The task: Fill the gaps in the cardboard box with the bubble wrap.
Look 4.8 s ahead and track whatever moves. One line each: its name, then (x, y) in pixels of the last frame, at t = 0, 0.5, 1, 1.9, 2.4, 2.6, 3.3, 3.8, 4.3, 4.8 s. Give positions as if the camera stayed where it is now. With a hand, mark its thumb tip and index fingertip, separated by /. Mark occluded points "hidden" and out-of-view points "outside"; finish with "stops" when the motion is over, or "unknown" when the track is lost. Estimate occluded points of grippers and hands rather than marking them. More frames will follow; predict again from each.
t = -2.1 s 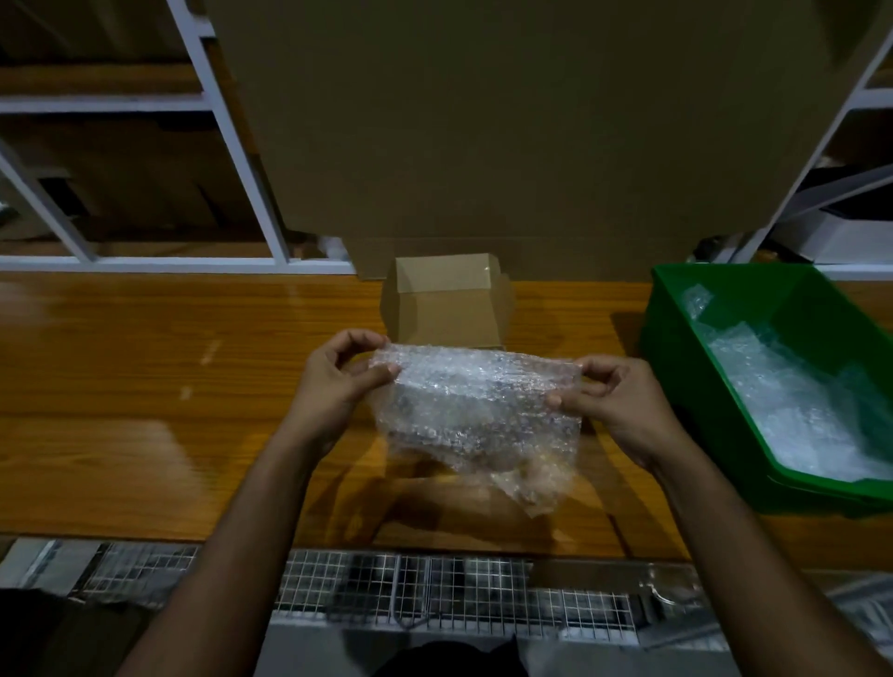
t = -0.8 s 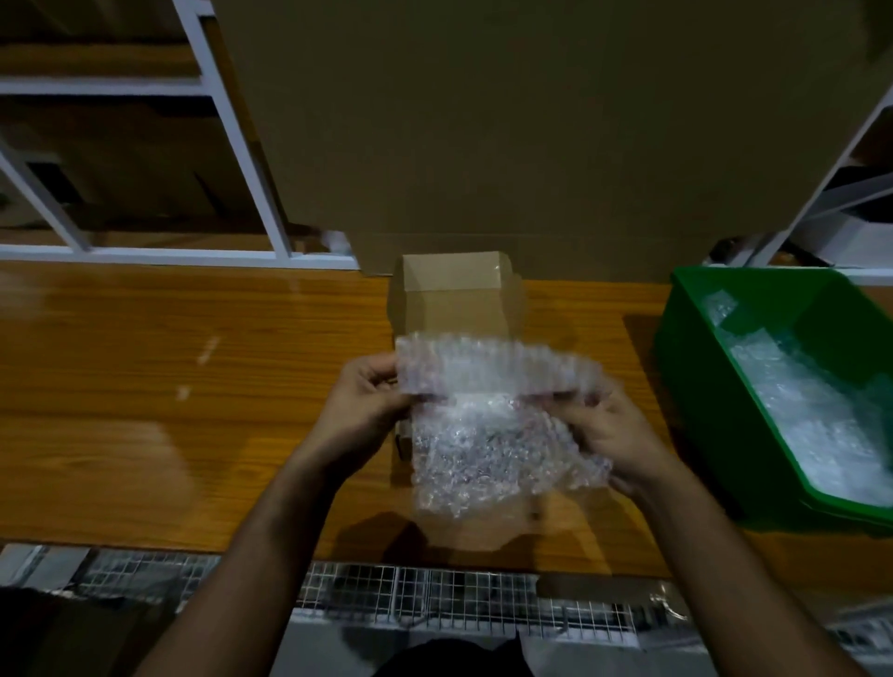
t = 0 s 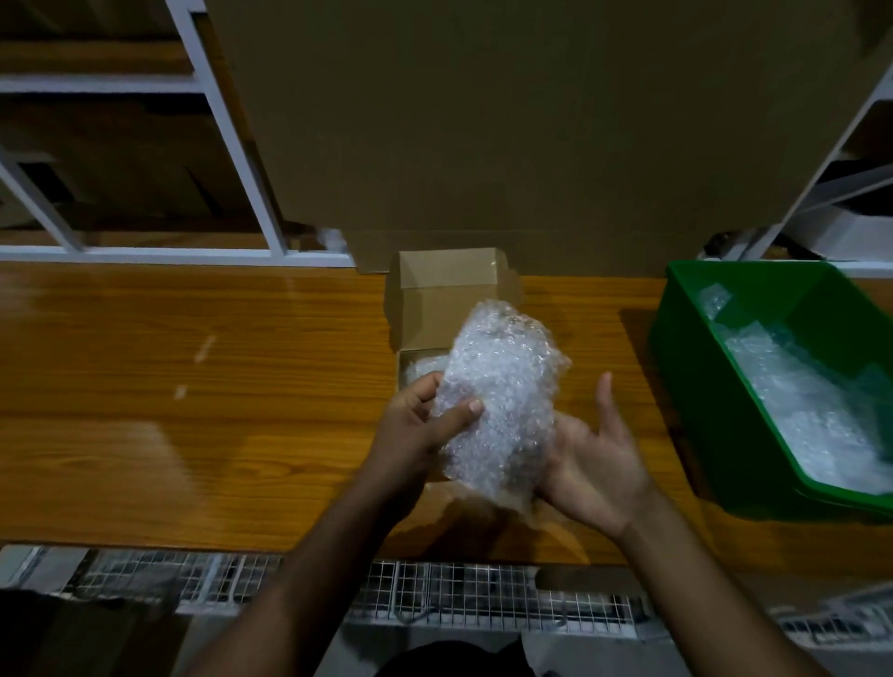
clear bubble wrap sheet: (498, 402) (500, 424) (504, 457) (452, 418) (418, 387) (417, 384) (423, 396) stops
left hand: (479, 409)/(476, 385) (467, 417)/(464, 410) (482, 443)/(490, 435) (408, 426)/(431, 411) (424, 428)/(412, 401) (435, 442)/(416, 407) (444, 450)/(412, 415) (433, 445)/(398, 417) (431, 447)/(400, 417) (438, 431)/(406, 420)
right hand: (583, 372)/(494, 398) (515, 436)/(504, 404) (547, 443)/(510, 428) (488, 380)/(460, 405) (412, 373)/(411, 361) (411, 377)/(413, 351) (399, 369)/(413, 364) (412, 367)/(401, 365) (397, 366)/(423, 375) (417, 385)/(410, 372)

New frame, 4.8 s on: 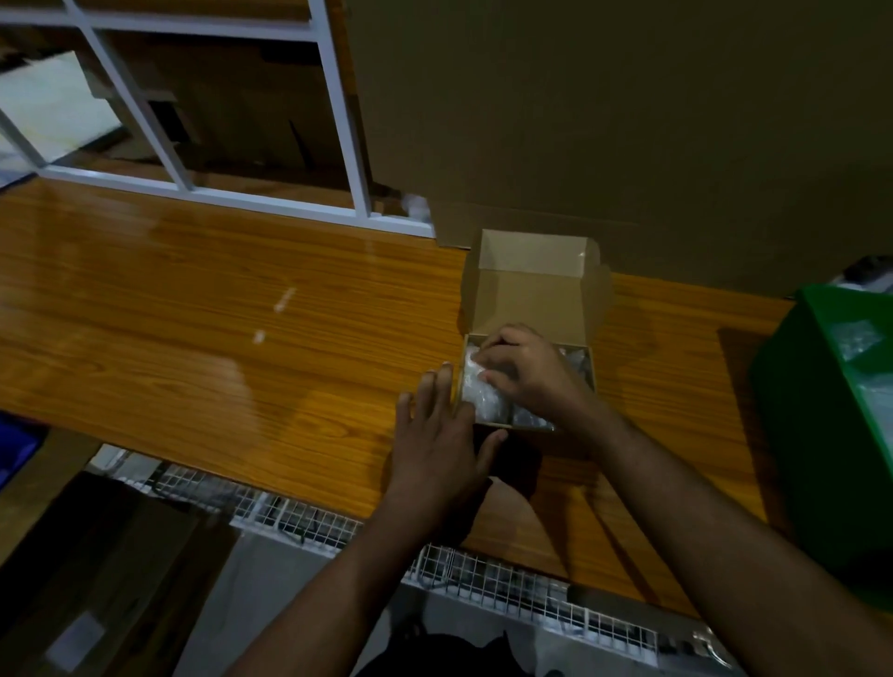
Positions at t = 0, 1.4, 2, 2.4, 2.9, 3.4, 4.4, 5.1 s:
clear bubble wrap sheet: hidden hidden hidden hidden hidden outside outside (773, 491)
left hand: (498, 427)/(465, 407) (484, 443)/(471, 393) (493, 431)/(471, 394) (493, 443)/(470, 404) (607, 413)/(612, 381) (779, 509)/(785, 486) (653, 486)/(658, 477) (686, 400)/(714, 443)
right hand: (482, 375)/(477, 359) (472, 369)/(476, 369) (492, 348)/(494, 355) (508, 384)/(499, 363) (834, 358)/(832, 330) outside outside (620, 520)/(603, 484)

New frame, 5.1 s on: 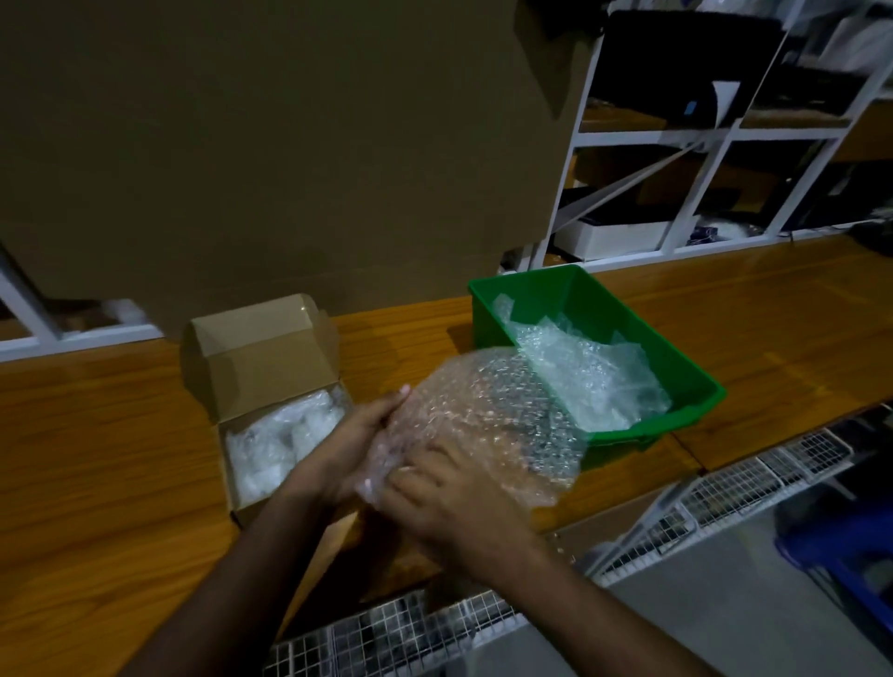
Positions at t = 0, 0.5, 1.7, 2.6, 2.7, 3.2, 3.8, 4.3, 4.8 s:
clear bubble wrap sheet: (481, 426) (376, 447) (310, 436) (301, 438) (310, 446) (295, 424) (287, 442) (311, 442) (292, 422)
left hand: (411, 390)/(441, 412) (337, 403)/(352, 389) (183, 414)/(210, 421) (195, 422)/(209, 407) (203, 433)/(230, 445) (215, 479)/(208, 436) (215, 486)/(194, 449) (229, 484)/(250, 416) (291, 452)/(281, 445)
right hand: (399, 508)/(376, 487) (471, 407)/(486, 390) (404, 402)/(402, 409) (364, 396)/(351, 403) (366, 386)/(357, 395) (367, 454)/(366, 390) (344, 449)/(349, 415) (350, 426)/(334, 422) (320, 441)/(320, 421)

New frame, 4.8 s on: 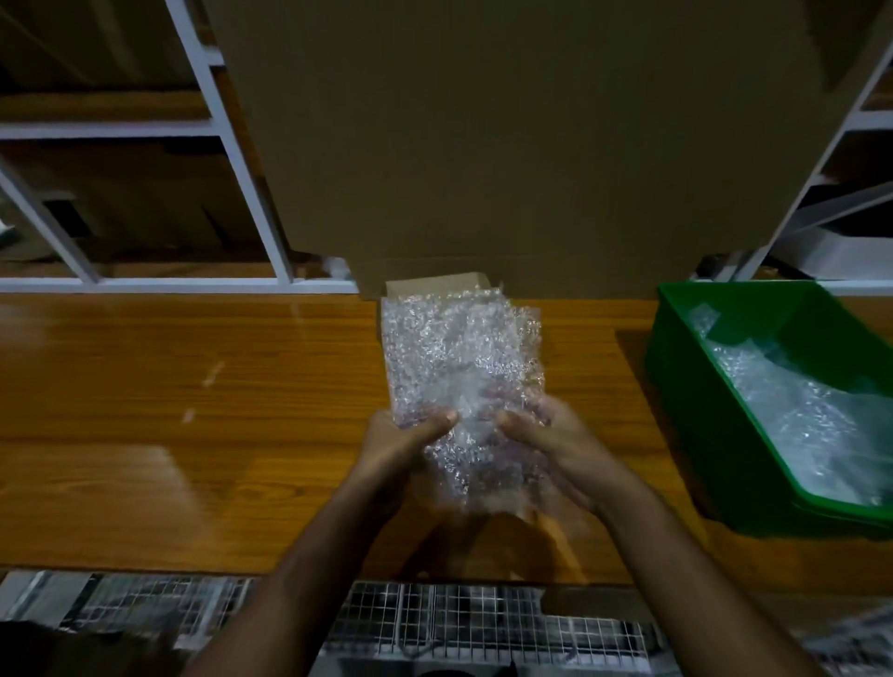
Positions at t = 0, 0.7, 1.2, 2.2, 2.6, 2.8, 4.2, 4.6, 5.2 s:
clear bubble wrap sheet: (466, 391) (486, 429) (502, 452) (499, 442) (492, 430) (493, 409) (489, 460) (493, 482) (542, 385)
left hand: (461, 419)/(450, 409) (413, 403)/(424, 367) (468, 415)/(471, 422) (458, 402)/(450, 405) (429, 358)/(435, 346) (487, 398)/(485, 395) (479, 465)/(471, 443) (473, 483)/(480, 474) (475, 412)/(485, 408)
right hand: (497, 416)/(488, 396) (538, 416)/(536, 422) (567, 421)/(561, 440) (588, 384)/(553, 357) (499, 404)/(498, 409) (507, 388)/(500, 383) (504, 472)/(496, 437) (529, 486)/(511, 485) (558, 394)/(567, 368)

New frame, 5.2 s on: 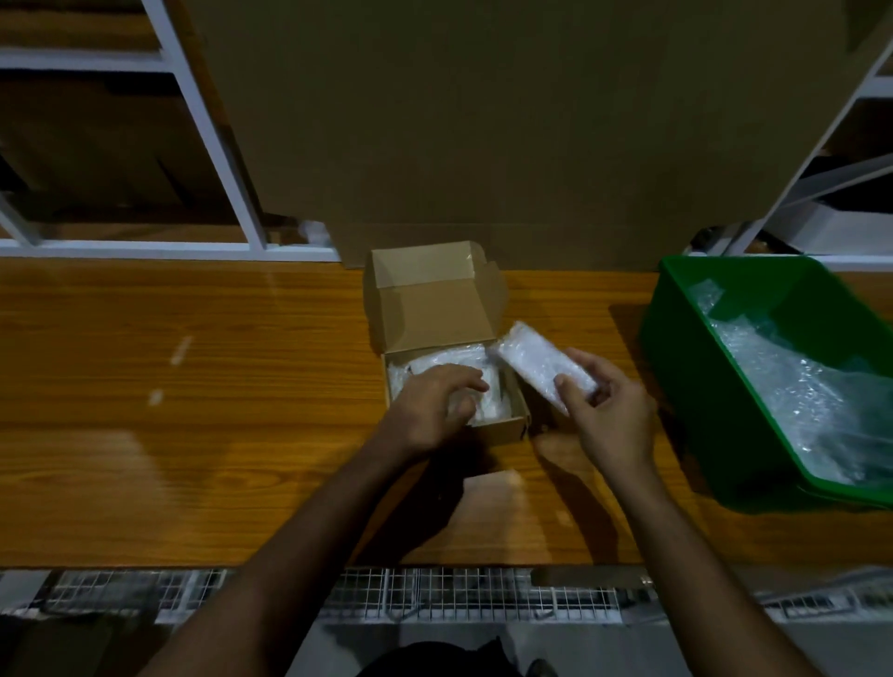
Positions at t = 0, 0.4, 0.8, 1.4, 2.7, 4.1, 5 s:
clear bubble wrap sheet: (544, 366) (501, 361) (496, 367) (495, 369) (495, 371) (513, 360) (513, 360)
thin pinkish bubble wrap sheet: hidden hidden hidden hidden hidden (887, 419) (810, 404)
left hand: (474, 395)/(483, 389) (488, 422)/(489, 394) (479, 429)/(481, 400) (474, 438)/(488, 396) (532, 450)/(507, 411) (513, 440)/(507, 404) (523, 426)/(534, 389)
right hand: (562, 375)/(571, 348) (504, 398)/(503, 364) (487, 404)/(496, 395) (479, 400)/(503, 367) (503, 351)/(497, 349) (720, 293)/(716, 273) (779, 373)/(782, 349)

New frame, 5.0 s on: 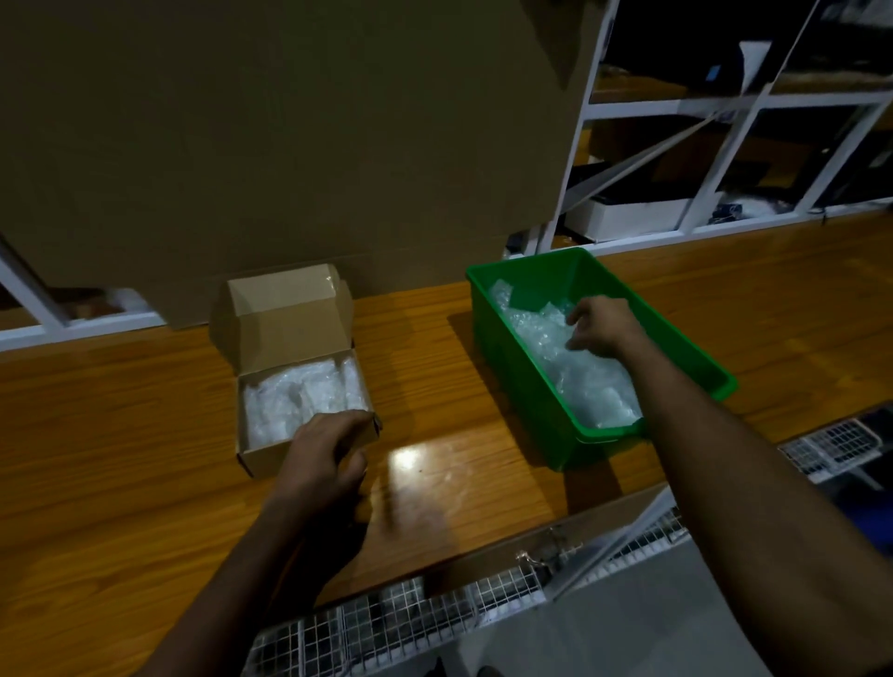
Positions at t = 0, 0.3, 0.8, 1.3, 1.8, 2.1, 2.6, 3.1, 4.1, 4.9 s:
thin pinkish bubble wrap sheet: (586, 366) (550, 296) (399, 374) (310, 429) (309, 441) (312, 449) (303, 460) (292, 503) (296, 390) (313, 385)
left hand: (364, 448)/(370, 410) (372, 430)/(372, 398) (340, 353)/(362, 353) (302, 418)/(303, 416) (263, 458)/(258, 441) (239, 464)/(242, 467) (219, 473)/(221, 455) (178, 496)/(192, 503) (235, 385)/(217, 384) (259, 409)/(242, 388)
right hand: (570, 345)/(570, 325) (592, 269)/(588, 262) (411, 367)/(414, 353) (372, 420)/(390, 394) (364, 425)/(378, 429) (372, 418)/(399, 397) (386, 437)/(367, 430) (413, 448)/(388, 468) (377, 361)/(366, 356) (375, 370)/(368, 348)

